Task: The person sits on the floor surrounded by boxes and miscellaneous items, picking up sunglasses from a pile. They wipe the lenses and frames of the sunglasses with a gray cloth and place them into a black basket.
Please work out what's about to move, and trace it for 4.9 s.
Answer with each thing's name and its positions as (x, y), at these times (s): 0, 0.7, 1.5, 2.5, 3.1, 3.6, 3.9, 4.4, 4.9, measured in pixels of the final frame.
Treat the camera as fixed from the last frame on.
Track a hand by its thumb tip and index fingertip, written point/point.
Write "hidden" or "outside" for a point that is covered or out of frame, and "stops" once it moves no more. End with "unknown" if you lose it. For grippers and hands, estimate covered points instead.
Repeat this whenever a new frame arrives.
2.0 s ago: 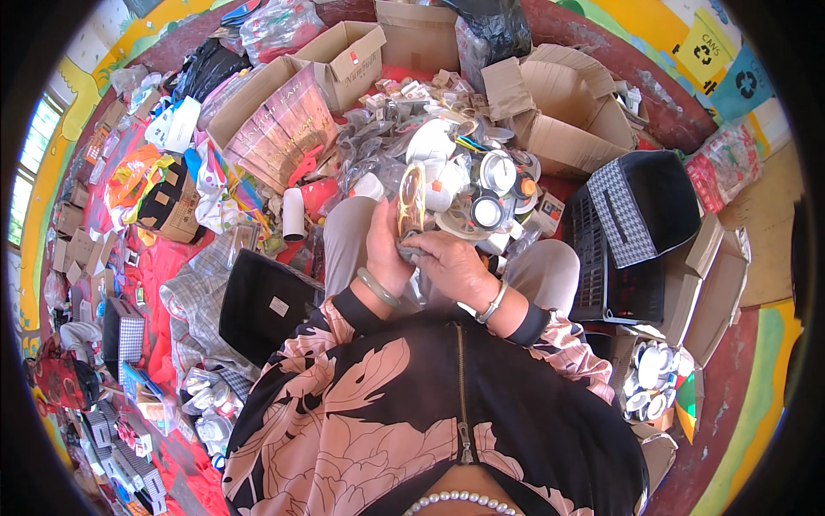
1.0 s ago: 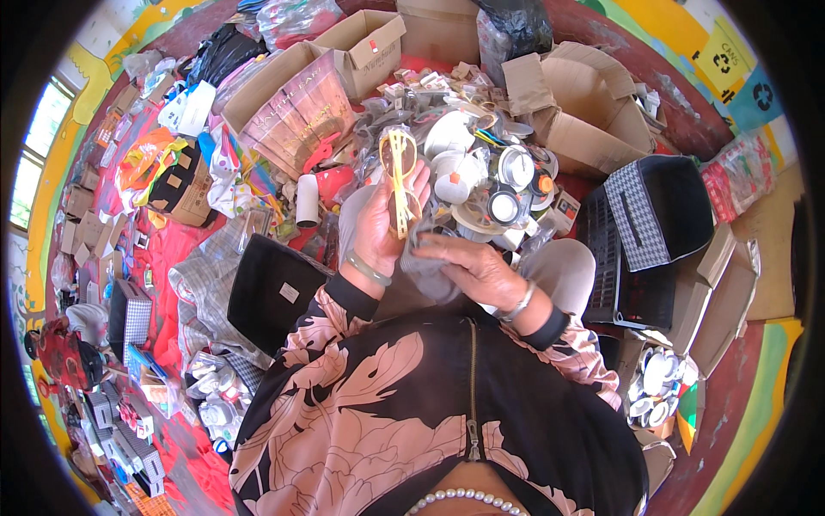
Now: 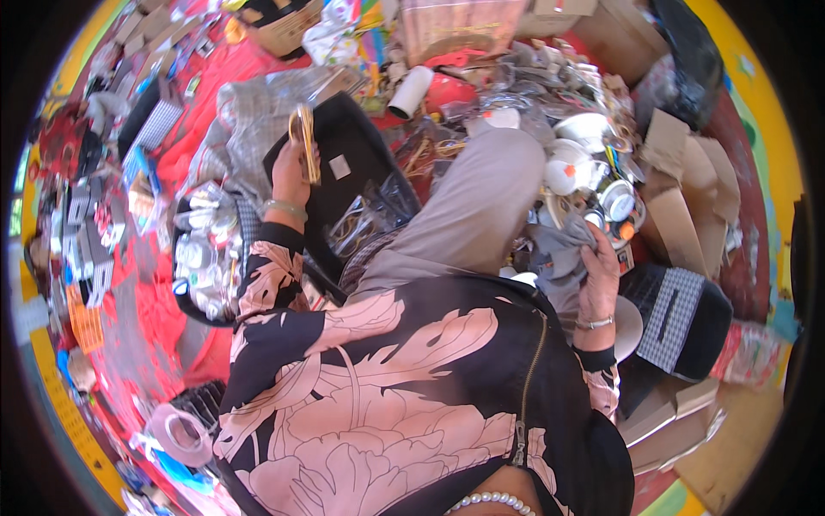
yellow-framed sunglasses: (305, 142) (348, 201) hidden hidden hidden hidden hidden hidden hidden
gray cloth: (561, 258) (567, 260) (581, 277) (567, 255) (584, 264) (680, 221) (637, 189) (624, 232) (643, 215)
dark sunglasses in clear plastic sleeve: hidden hidden hidden (521, 86) (593, 129) (616, 230) (579, 215) (577, 223) (574, 232)
left hand: (302, 141)/(312, 136) (338, 207)/(338, 193) (404, 124)/(407, 114) (513, 89)/(520, 88) (589, 116)/(608, 123) (624, 212)/(634, 221) (585, 200)/(596, 200) (597, 197)/(625, 211) (592, 201)/(609, 209)
right hand: (583, 250)/(587, 223) (588, 255)/(592, 233) (600, 270)/(604, 250) (584, 256)/(586, 233) (607, 269)/(613, 245) (692, 232)/(713, 203) (622, 226)/(648, 201) (574, 277)/(579, 256) (641, 240)/(667, 217)

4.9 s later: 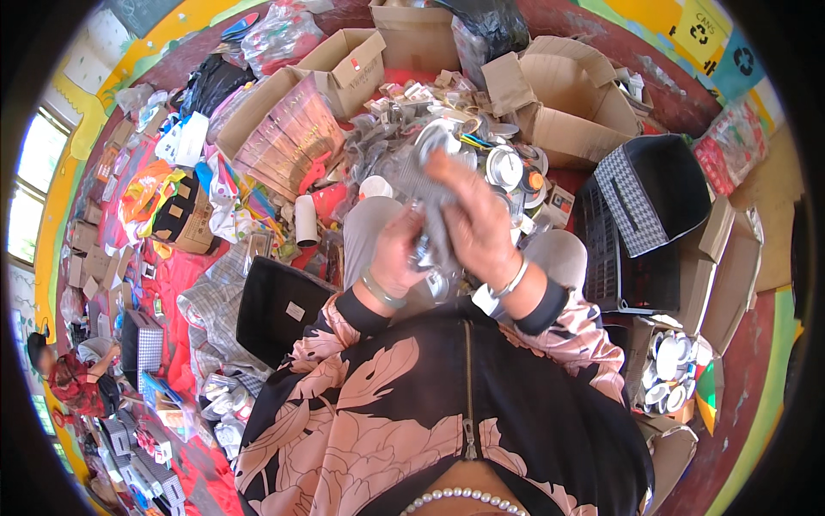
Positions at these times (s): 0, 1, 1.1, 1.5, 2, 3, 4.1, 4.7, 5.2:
gray cloth: (423, 190) (527, 200) (480, 212) (511, 187) (522, 201) (460, 196) (480, 138) (422, 268) (414, 174)
dark sunglasses in clear plastic sleeve: (424, 241) (429, 201) (454, 195) (491, 221) (468, 221) (440, 185) (397, 197) (389, 197) (413, 219)
left hand: (415, 209)/(437, 200) (426, 208)/(431, 178) (446, 221)/(448, 184) (457, 216)/(471, 205) (459, 226)/(468, 204) (434, 180)/(429, 160) (384, 176)/(412, 156) (371, 176)/(394, 160) (396, 177)/(405, 166)
right hand: (453, 202)/(433, 172) (566, 183)/(551, 156) (510, 192)/(519, 155) (507, 191)/(507, 174) (546, 178)/(532, 169) (450, 210)/(465, 182) (484, 127)/(489, 95) (451, 271)/(415, 253) (435, 186)/(415, 151)

